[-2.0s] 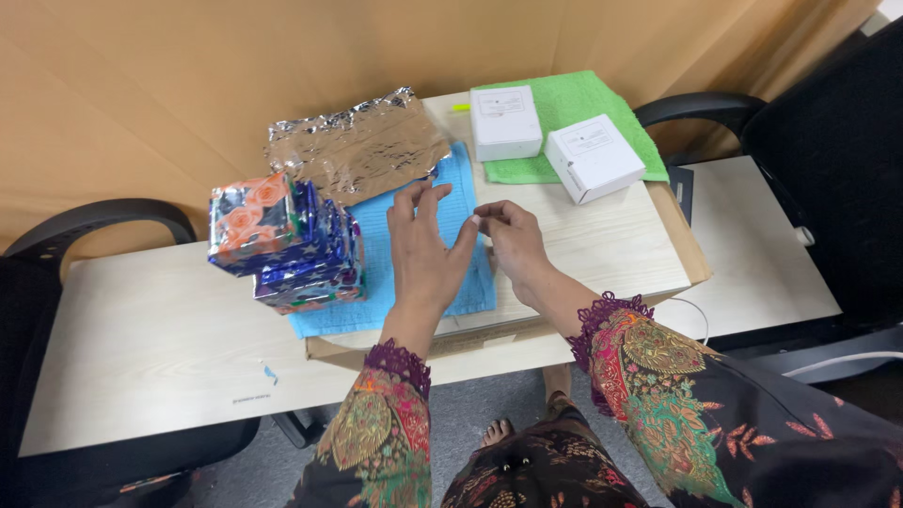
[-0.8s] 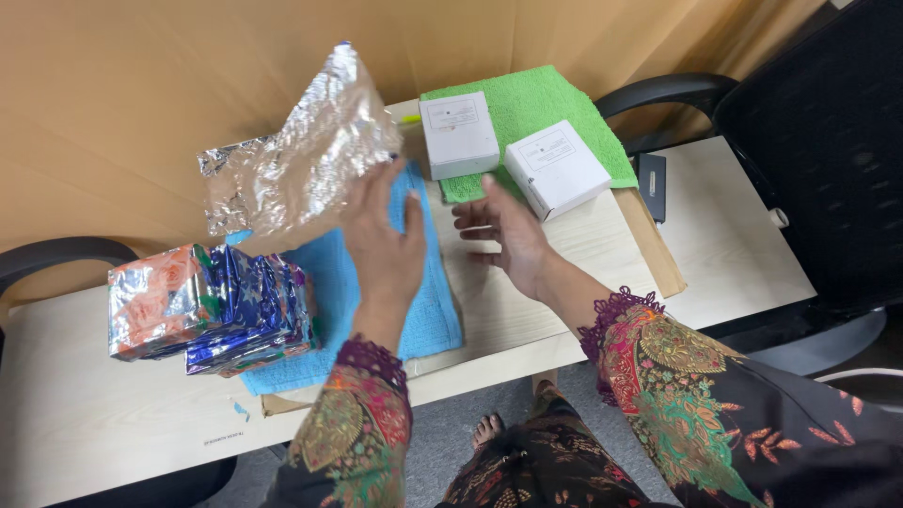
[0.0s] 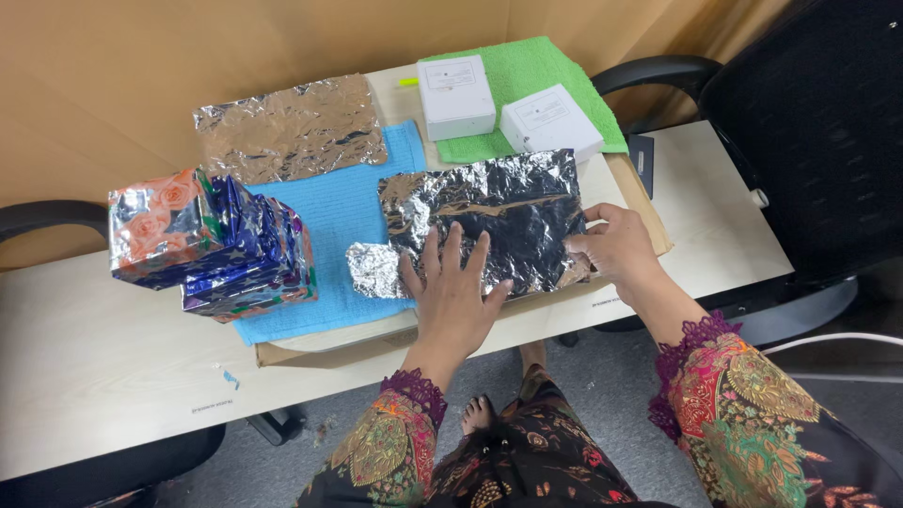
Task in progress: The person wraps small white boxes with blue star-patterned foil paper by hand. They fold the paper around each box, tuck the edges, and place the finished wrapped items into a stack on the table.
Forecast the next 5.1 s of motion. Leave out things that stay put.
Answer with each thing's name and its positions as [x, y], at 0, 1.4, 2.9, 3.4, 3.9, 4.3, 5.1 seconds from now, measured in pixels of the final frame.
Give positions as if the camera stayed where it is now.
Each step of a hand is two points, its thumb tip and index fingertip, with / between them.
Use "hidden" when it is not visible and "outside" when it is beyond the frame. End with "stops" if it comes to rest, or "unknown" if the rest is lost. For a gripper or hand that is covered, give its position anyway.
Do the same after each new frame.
blue star-patterned foil sheet with silver back: [483, 226] [502, 238] [504, 216] [496, 227] [494, 232] [492, 234] [493, 244]
small white box: [552, 124] [627, 59] [538, 84] stops
left hand: [508, 286]/[481, 238] [527, 212]/[493, 191] [486, 125]/[429, 85] [485, 240]/[457, 197] [487, 250]/[453, 208] [489, 250]/[449, 209] [441, 249]/[406, 234]
right hand: [568, 245]/[572, 227] [649, 64]/[635, 76] [537, 108]/[571, 74] [512, 233]/[519, 189] [509, 240]/[516, 198] [511, 242]/[517, 198] [550, 229]/[573, 213]

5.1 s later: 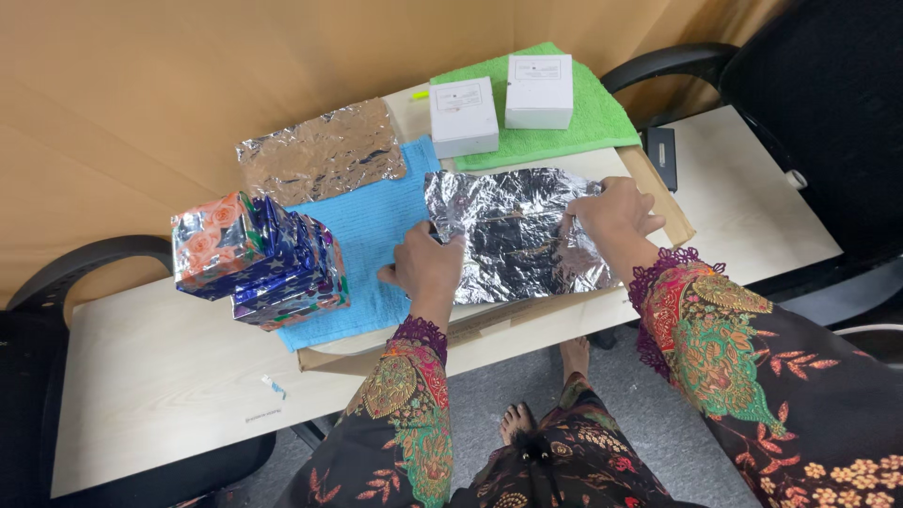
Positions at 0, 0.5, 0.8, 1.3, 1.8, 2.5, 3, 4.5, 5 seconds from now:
blue star-patterned foil sheet with silver back: [514, 234] [505, 217] [512, 194] [504, 182] [511, 180] [507, 127] [515, 133] [378, 133] [387, 138]
left hand: [462, 240]/[428, 229] [479, 199]/[459, 189] [465, 193]/[429, 172] [431, 177]/[434, 174] [482, 155]/[469, 132] [439, 110]/[445, 131] [430, 133]/[433, 114] [410, 138]/[345, 116] [457, 214]/[420, 152]
right hand: [572, 215]/[594, 198] [516, 165]/[525, 171] [530, 138]/[533, 133] [572, 106]/[566, 121] [512, 87]/[509, 113] [535, 70]/[524, 62] [565, 54]/[556, 57] [480, 71]/[480, 59] [450, 172]/[450, 123]

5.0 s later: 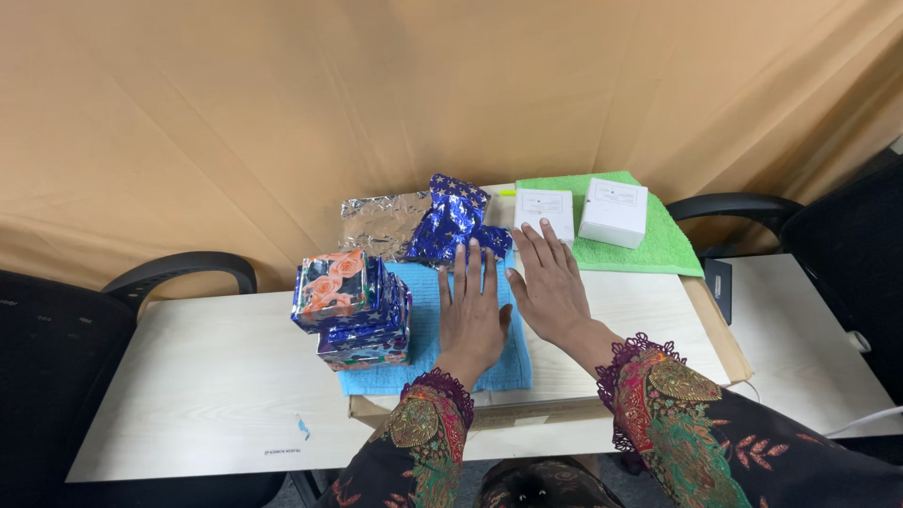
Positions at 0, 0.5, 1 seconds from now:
left hand: [506, 310]/[487, 250] [519, 360]/[500, 299] [531, 387]/[513, 325]
right hand: [509, 273]/[518, 232] [519, 328]/[532, 281] [525, 355]/[542, 304]

